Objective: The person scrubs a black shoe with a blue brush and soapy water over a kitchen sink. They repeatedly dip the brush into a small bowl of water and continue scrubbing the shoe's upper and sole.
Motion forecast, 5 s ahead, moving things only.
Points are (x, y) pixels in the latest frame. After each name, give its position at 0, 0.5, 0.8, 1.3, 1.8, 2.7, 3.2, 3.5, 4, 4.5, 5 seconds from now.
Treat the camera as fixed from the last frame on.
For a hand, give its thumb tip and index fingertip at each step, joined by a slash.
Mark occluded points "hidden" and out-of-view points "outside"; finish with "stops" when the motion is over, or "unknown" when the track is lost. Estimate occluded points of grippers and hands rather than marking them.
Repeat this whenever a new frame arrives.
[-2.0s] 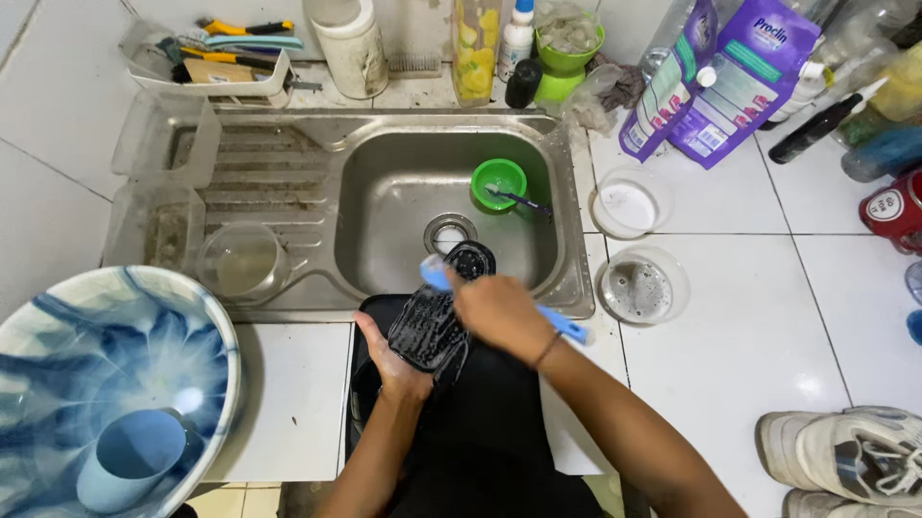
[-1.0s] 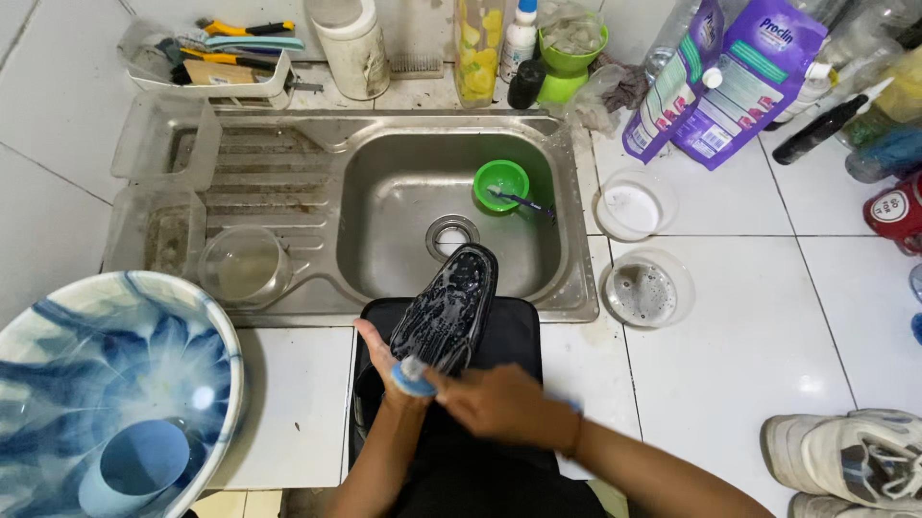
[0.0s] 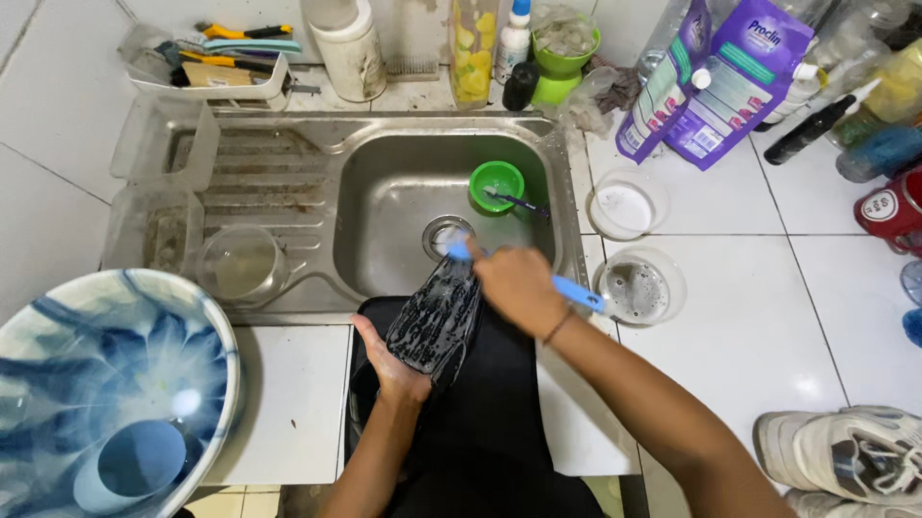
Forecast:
blue long-handled brush: (527, 276) (522, 269) (513, 251) (534, 310) (524, 375) (502, 349) (482, 318) (473, 288) (471, 306) (507, 320) (508, 317)
right hand: (480, 272)/(481, 274) (485, 259)/(474, 244) (474, 255)/(484, 264) (492, 296)/(489, 272) (488, 369)/(473, 335) (471, 358)/(453, 335) (430, 320)/(423, 303) (430, 304)/(445, 311) (438, 324)/(445, 328) (454, 319)/(455, 311) (460, 309)/(458, 296)

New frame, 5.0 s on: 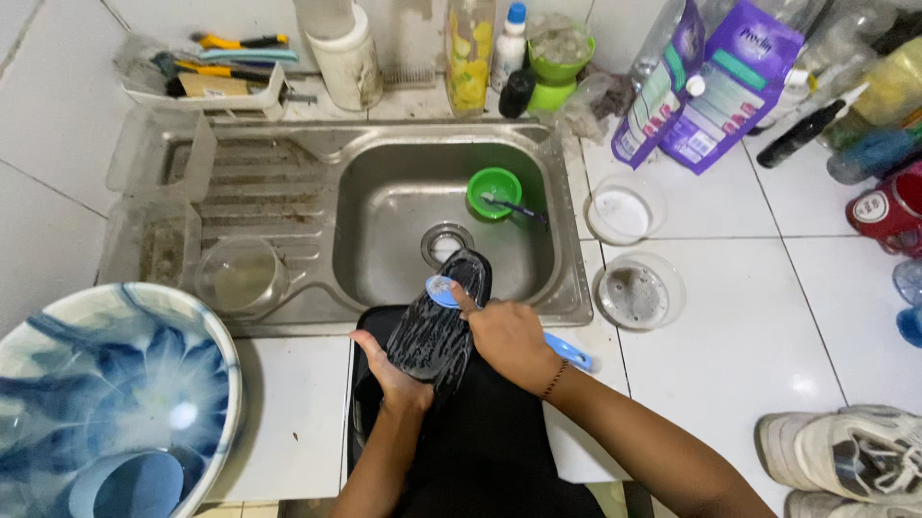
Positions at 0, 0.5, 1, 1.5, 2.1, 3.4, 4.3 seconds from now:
blue long-handled brush: (510, 325) (505, 282) (498, 286) (490, 292) (486, 340) (489, 354) (530, 390)
left hand: (353, 334)/(420, 300) (357, 332)/(425, 299) (352, 335)/(420, 299) (349, 334)/(416, 298) (349, 335)/(416, 310) (368, 327)/(423, 300) (360, 348)/(387, 361)
right hand: (462, 319)/(460, 305) (464, 281)/(467, 286) (452, 291)/(465, 302) (442, 292)/(457, 305) (446, 345)/(428, 309) (476, 339)/(483, 292) (514, 386)/(537, 353)

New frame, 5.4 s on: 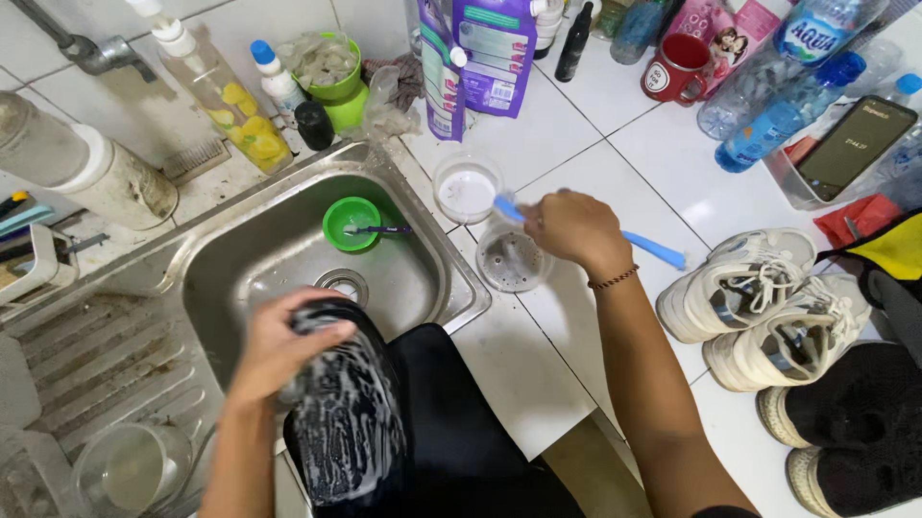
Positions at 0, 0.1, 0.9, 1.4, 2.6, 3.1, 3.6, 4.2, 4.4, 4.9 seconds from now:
black shoe: (343, 403) (331, 396) (454, 405) (456, 414) (441, 403) (390, 408) (367, 409) (363, 427) (347, 418) (356, 438)
blue long-handled brush: (591, 230) (588, 235) (498, 190) (496, 181) (487, 182) (503, 192) (481, 171) (423, 327) (432, 365) (400, 376)
left hand: (353, 338)/(345, 306) (334, 334)/(315, 294) (477, 368)/(468, 332) (468, 389)/(460, 343) (454, 381)/(450, 373) (415, 365)/(397, 329) (389, 357)/(368, 320) (290, 348)/(346, 339) (282, 349)/(315, 360) (302, 355)/(337, 368)
right hand: (527, 224)/(535, 222) (523, 234)/(531, 230) (473, 181)/(468, 185) (467, 173)/(469, 175) (451, 166)/(449, 169) (457, 201)/(458, 201) (489, 190)/(492, 196) (355, 384)/(320, 330) (391, 398)/(359, 360) (369, 415)/(330, 354)

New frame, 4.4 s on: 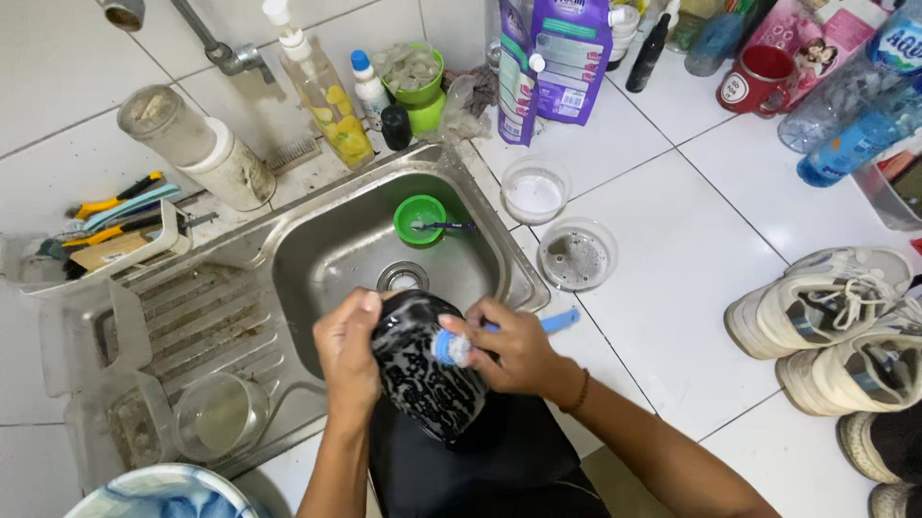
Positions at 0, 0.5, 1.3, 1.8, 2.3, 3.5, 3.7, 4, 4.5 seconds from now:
black shoe: (429, 368) (438, 385) (436, 389) (440, 395) (460, 381) (447, 359) (449, 345) (460, 344) (446, 330)
blue long-handled brush: (507, 332) (482, 332) (493, 342) (513, 294) (522, 264) (519, 248) (525, 292) (537, 298) (531, 354)
left hand: (379, 299)/(404, 315) (397, 304)/(423, 323) (386, 323)/(419, 322) (393, 333)/(438, 307) (403, 310)/(442, 289) (388, 279)/(415, 264) (389, 265)/(408, 256) (400, 260)/(411, 254) (394, 251)/(404, 250)
right hand: (468, 358)/(440, 322) (453, 363)/(421, 307) (464, 354)/(443, 297) (444, 360)/(400, 320) (446, 343)/(395, 323) (456, 320)/(416, 289) (428, 321)/(411, 278) (437, 324)/(419, 285) (446, 403)/(416, 384)

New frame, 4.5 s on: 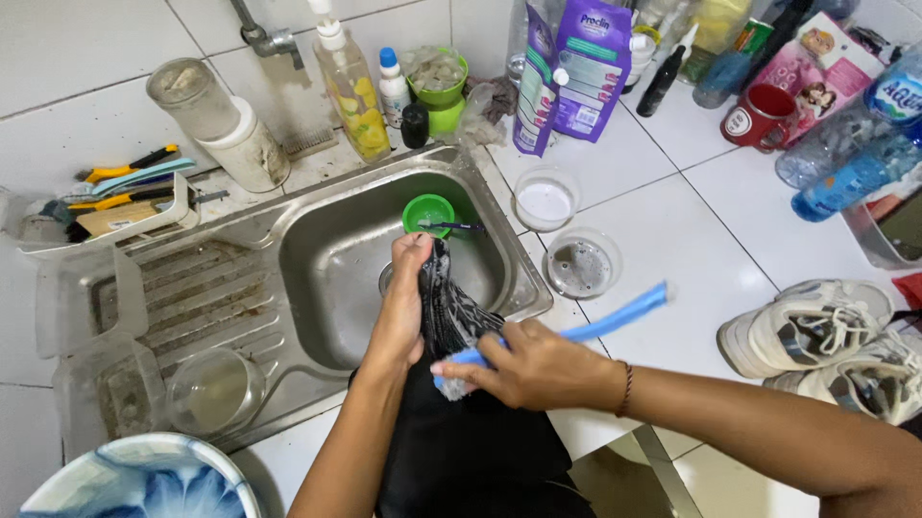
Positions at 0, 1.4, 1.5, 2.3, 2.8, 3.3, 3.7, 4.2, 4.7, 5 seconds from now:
black shoe: (458, 319) (444, 329) (438, 325) (432, 335) (434, 347) (440, 339) (440, 349) (442, 356) (449, 361) (447, 362)
blue long-handled brush: (552, 341) (527, 412) (510, 393) (507, 393) (499, 351) (504, 418) (532, 418) (562, 411) (580, 417) (601, 405)
left hand: (417, 237)/(423, 239) (375, 262)/(379, 251) (383, 262)/(391, 250) (371, 283)/(388, 282) (396, 297)/(415, 305) (404, 304)/(383, 305) (399, 313)/(379, 312) (401, 327)/(379, 324) (409, 337)/(389, 332) (407, 338)/(389, 332)
right hand: (466, 383)/(438, 362) (476, 391)/(479, 355) (464, 369)/(468, 327) (449, 370)/(468, 324) (431, 328)/(451, 270) (454, 397)/(464, 348) (484, 389)/(497, 380) (503, 386)/(511, 393) (506, 404)/(501, 405) (516, 400)/(506, 383)

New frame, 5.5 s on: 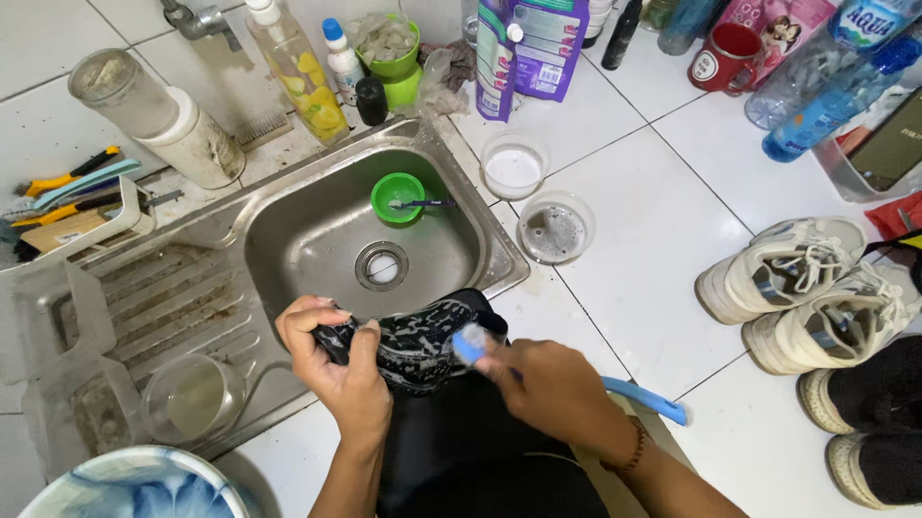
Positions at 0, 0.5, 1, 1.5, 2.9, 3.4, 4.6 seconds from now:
black shoe: (411, 345) (427, 325) (374, 326) (379, 362) (432, 331) (446, 349) (433, 348)
blue long-handled brush: (569, 376) (666, 278) (646, 213) (633, 225) (491, 315) (453, 281) (534, 317)
left hand: (369, 328)/(345, 325) (407, 303)/(360, 259) (275, 263)/(272, 250) (281, 287)/(276, 254) (382, 253)/(389, 220) (363, 266)/(396, 231) (389, 285)/(418, 281)
right hand: (483, 367)/(483, 357) (587, 247)/(597, 241) (566, 217)/(575, 211) (574, 207)/(578, 185) (456, 398)/(434, 384) (432, 362)/(443, 357) (494, 362)/(479, 355)

